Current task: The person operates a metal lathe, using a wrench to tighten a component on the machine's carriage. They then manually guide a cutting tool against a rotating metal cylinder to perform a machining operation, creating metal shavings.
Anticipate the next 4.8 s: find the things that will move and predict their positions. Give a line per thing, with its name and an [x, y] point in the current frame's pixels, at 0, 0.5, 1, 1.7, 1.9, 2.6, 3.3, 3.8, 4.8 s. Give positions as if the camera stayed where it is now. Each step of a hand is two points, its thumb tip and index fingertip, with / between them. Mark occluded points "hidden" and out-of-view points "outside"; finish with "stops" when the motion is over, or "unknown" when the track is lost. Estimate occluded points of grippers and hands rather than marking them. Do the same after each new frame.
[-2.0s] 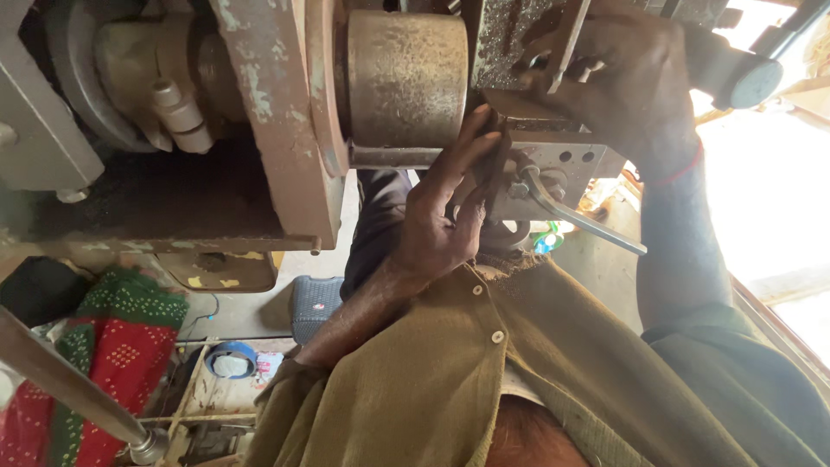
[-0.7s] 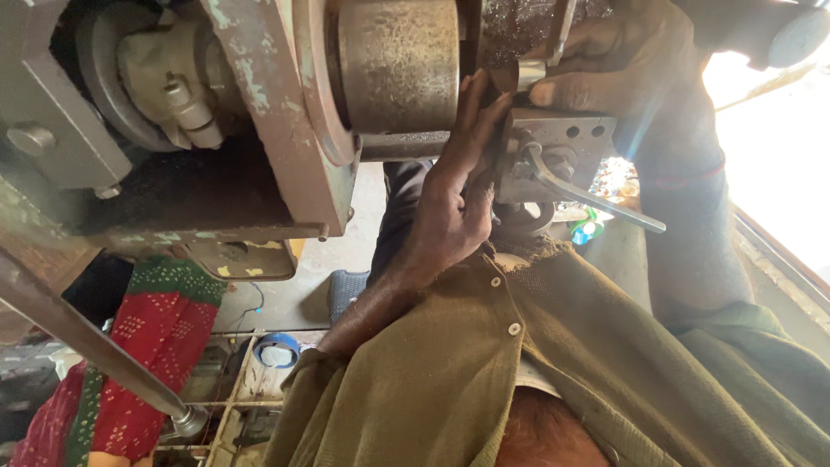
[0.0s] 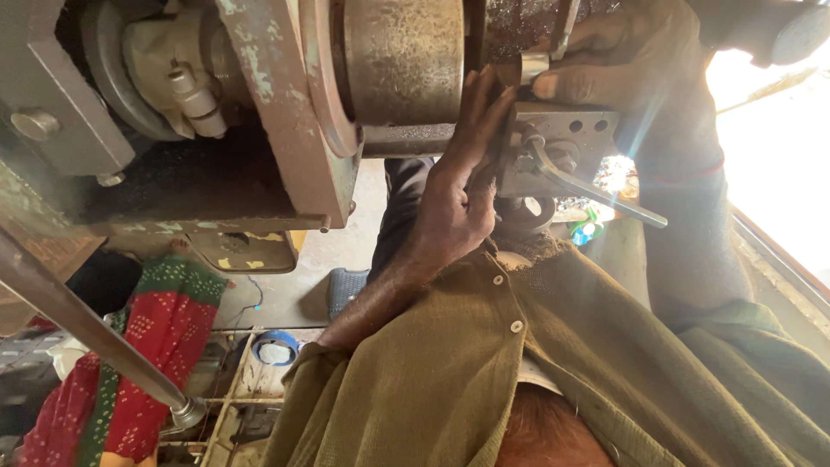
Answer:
L-shaped steel hex key: [597, 193] [597, 193] [597, 193] [614, 188] [611, 177] [617, 158] [616, 152] [612, 149] [596, 188]
small shiny metal bushing: [533, 67] [536, 66] [559, 12] stops
left hand: [498, 154]/[500, 106] [500, 159]/[499, 103] [506, 182]/[501, 92] [505, 177]/[515, 88] [504, 178]/[513, 91] [507, 181]/[516, 87] [508, 181]/[512, 87] [508, 182]/[513, 87] [508, 171]/[515, 78]
right hand: [537, 83]/[549, 49] [543, 85]/[548, 54] [706, 108]/[691, 88] [655, 170]/[632, 152] [666, 138]/[640, 124] [672, 127]/[643, 125] [713, 142]/[692, 150] [689, 102]/[660, 99] [576, 176]/[599, 163]

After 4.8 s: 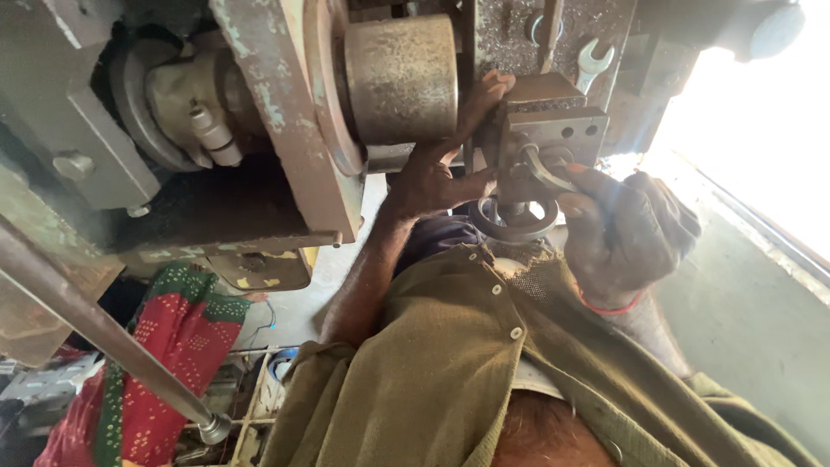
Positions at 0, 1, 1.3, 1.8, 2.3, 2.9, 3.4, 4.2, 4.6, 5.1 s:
small shiny metal bushing: [541, 30] [541, 30] [541, 30] [541, 30] [524, 57] [512, 76] [512, 81] [513, 85] stops
left hand: [502, 180]/[501, 94] [499, 179]/[490, 97] [493, 178]/[490, 101] [491, 185]/[486, 107] [485, 191]/[486, 109] [490, 189]/[484, 107] [488, 186]/[478, 108] [488, 189]/[479, 109] stops
right hand: [562, 182]/[583, 169] [555, 190]/[578, 165] [568, 178]/[582, 169] [571, 51]/[580, 16] [550, 80]/[540, 45] [519, 90]/outside [523, 94]/outside [518, 96]/[549, 1] [516, 106]/outside [515, 107]/outside

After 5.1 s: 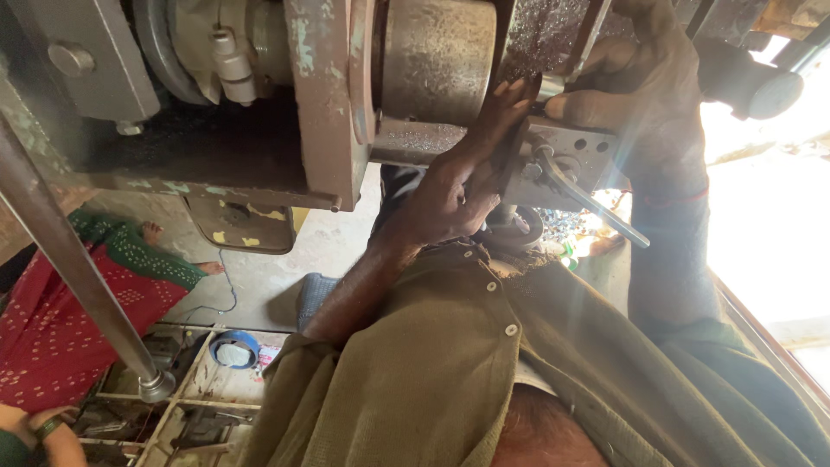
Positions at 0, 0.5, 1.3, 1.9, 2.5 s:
left hand: [511, 185]/[515, 109] [509, 183]/[521, 107] [506, 187]/[519, 103] [506, 197]/[516, 107] [506, 204]/[516, 109]
right hand: [553, 105]/outside [557, 105]/outside [557, 100]/[602, 1] [558, 104]/[601, 10] [562, 99]/[609, 18]

